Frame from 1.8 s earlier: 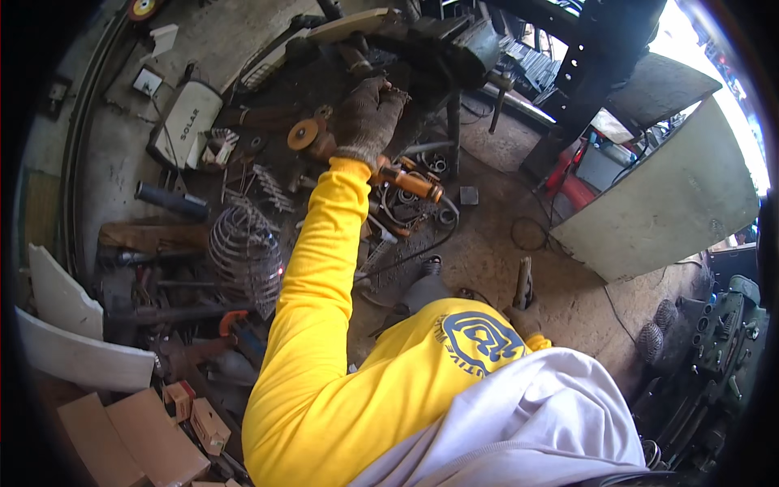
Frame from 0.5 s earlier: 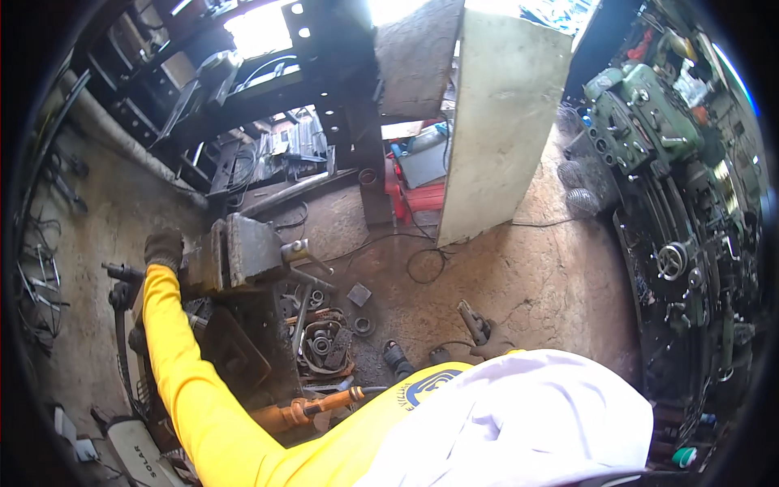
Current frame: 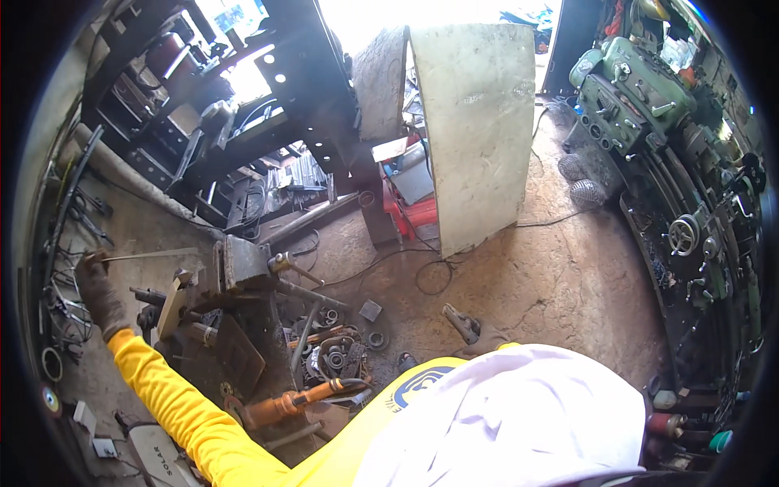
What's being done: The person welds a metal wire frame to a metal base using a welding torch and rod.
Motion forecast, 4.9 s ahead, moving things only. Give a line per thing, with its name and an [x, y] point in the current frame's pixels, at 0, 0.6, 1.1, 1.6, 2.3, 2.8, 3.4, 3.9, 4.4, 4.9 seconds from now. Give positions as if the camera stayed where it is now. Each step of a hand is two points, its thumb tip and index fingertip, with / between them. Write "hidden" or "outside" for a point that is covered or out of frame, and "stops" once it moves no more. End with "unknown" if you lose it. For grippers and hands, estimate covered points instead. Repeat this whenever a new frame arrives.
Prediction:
welding electrode holder: [460, 323] [460, 329] [450, 377] [454, 464] [457, 463] [458, 460] [461, 461] [459, 460] [457, 459] [457, 451]
thin welding rod: [148, 254] [349, 452] outside outside outside outside outside outside outside outside
left hand: [95, 257]/[97, 252] [254, 443]/[258, 432] outside outside outside outside outside outside outside outside
right hand: [463, 352]/[474, 323] [471, 354]/[475, 323] [468, 408]/[454, 369] outside/[452, 464] outside/[457, 461] [494, 483]/[458, 457] [496, 483]/[462, 459] [494, 482]/[462, 457] [493, 481]/[459, 456] [489, 472]/[478, 441]

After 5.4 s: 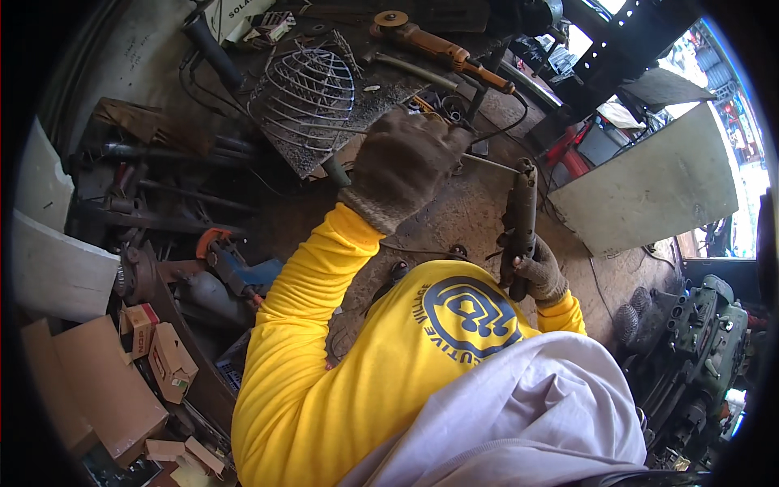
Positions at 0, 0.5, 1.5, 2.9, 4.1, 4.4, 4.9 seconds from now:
welding electrode holder: [522, 217] [527, 210] [528, 201] [548, 220] [511, 208] [495, 232] [495, 232]
thin welding rod: [414, 139] [419, 153] [434, 148] [491, 131] [443, 130] [420, 142] [424, 167]
dome-shaped metal wire cage: [307, 100] [307, 100] [307, 100] [305, 104] [275, 149] [293, 150] [293, 152]
left hand: [455, 153]/[456, 133] [409, 162]/[400, 150] [415, 157]/[417, 161] [243, 99]/[262, 102] [213, 176]/[236, 158] [235, 169]/[254, 168] [241, 167]/[258, 168]
right hand: [515, 263]/[502, 235] [534, 247]/[509, 227] [536, 235]/[508, 221] [515, 252]/[527, 225] [484, 237]/[488, 218] [461, 256]/[470, 239] [467, 256]/[474, 238]

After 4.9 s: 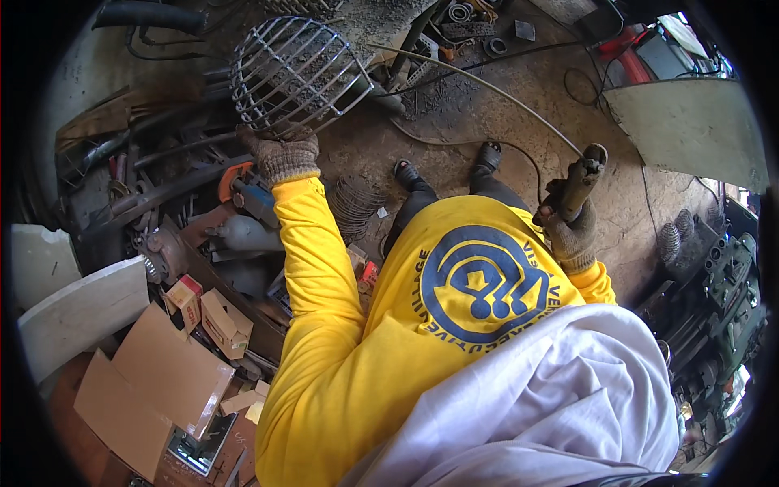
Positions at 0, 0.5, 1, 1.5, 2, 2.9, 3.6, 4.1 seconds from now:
welding electrode holder: [578, 184] [582, 195] [588, 200] [588, 200] [584, 199] [583, 197] [614, 117] [623, 142]
thin welding rod: [487, 84] [490, 92] [497, 94] [494, 99] [488, 96] [489, 88] [508, 50] [523, 19]
dome-shaped metal wire cage: [297, 75] [305, 72] [301, 64] [304, 67] [304, 65] [304, 64] [306, 61] [308, 58]
left hand: [234, 121]/[256, 115] [242, 120]/[267, 110] [236, 120]/[261, 73] [240, 116]/[265, 75] [238, 118]/[262, 73] [232, 118]/[262, 80] [238, 113]/[263, 88] [240, 109]/[266, 88]
right hand: [544, 211]/[551, 184] [546, 218]/[554, 194] [550, 219]/[560, 194] [548, 221]/[558, 195] [547, 219]/[555, 192] [542, 215]/[557, 187] [579, 165]/[597, 139] [576, 183]/[592, 158]

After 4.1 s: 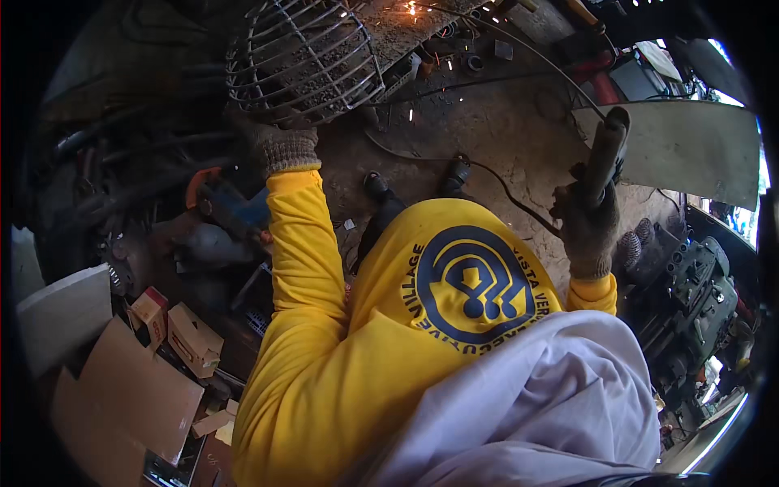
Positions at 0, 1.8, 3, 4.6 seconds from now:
welding electrode holder: [602, 158] [578, 208] [576, 207] [565, 208]
thin welding rod: [523, 44] [486, 104] [488, 102] [482, 109]
left hand: [227, 104]/[256, 84] [228, 102]/[253, 76] [230, 97]/[256, 73] [230, 92]/[265, 64]
right hand: [559, 194]/[573, 172] [540, 229]/[553, 200] [540, 227]/[553, 199] [534, 229]/[542, 201]

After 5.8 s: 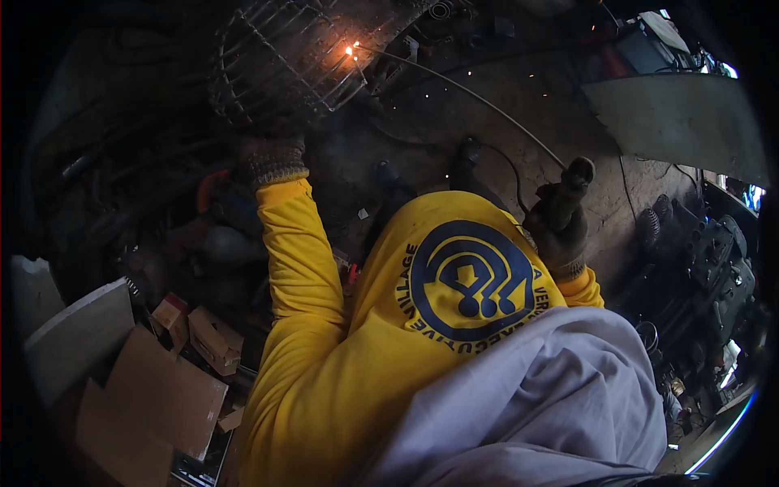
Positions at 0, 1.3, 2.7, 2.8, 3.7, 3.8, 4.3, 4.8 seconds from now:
left hand: [213, 113]/[243, 77] [207, 115]/[234, 99] [211, 101]/[239, 73] [211, 103]/[237, 74] [207, 111]/[237, 82] [207, 111]/[239, 80] [206, 113]/[236, 94] [207, 114]/[233, 94]

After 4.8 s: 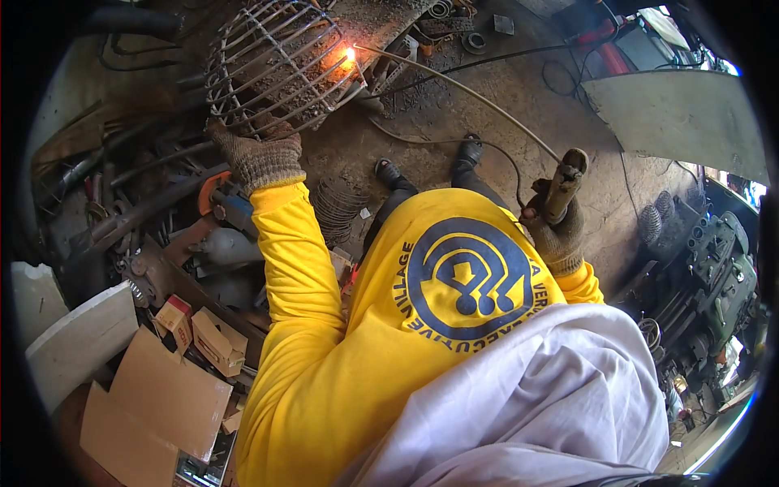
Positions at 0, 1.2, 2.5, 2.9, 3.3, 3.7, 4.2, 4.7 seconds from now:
welding electrode holder: [564, 185] [556, 199] stops
thin welding rod: [467, 90] [464, 114] [464, 114] [460, 114] [460, 119] [466, 107] [461, 116] [468, 115]

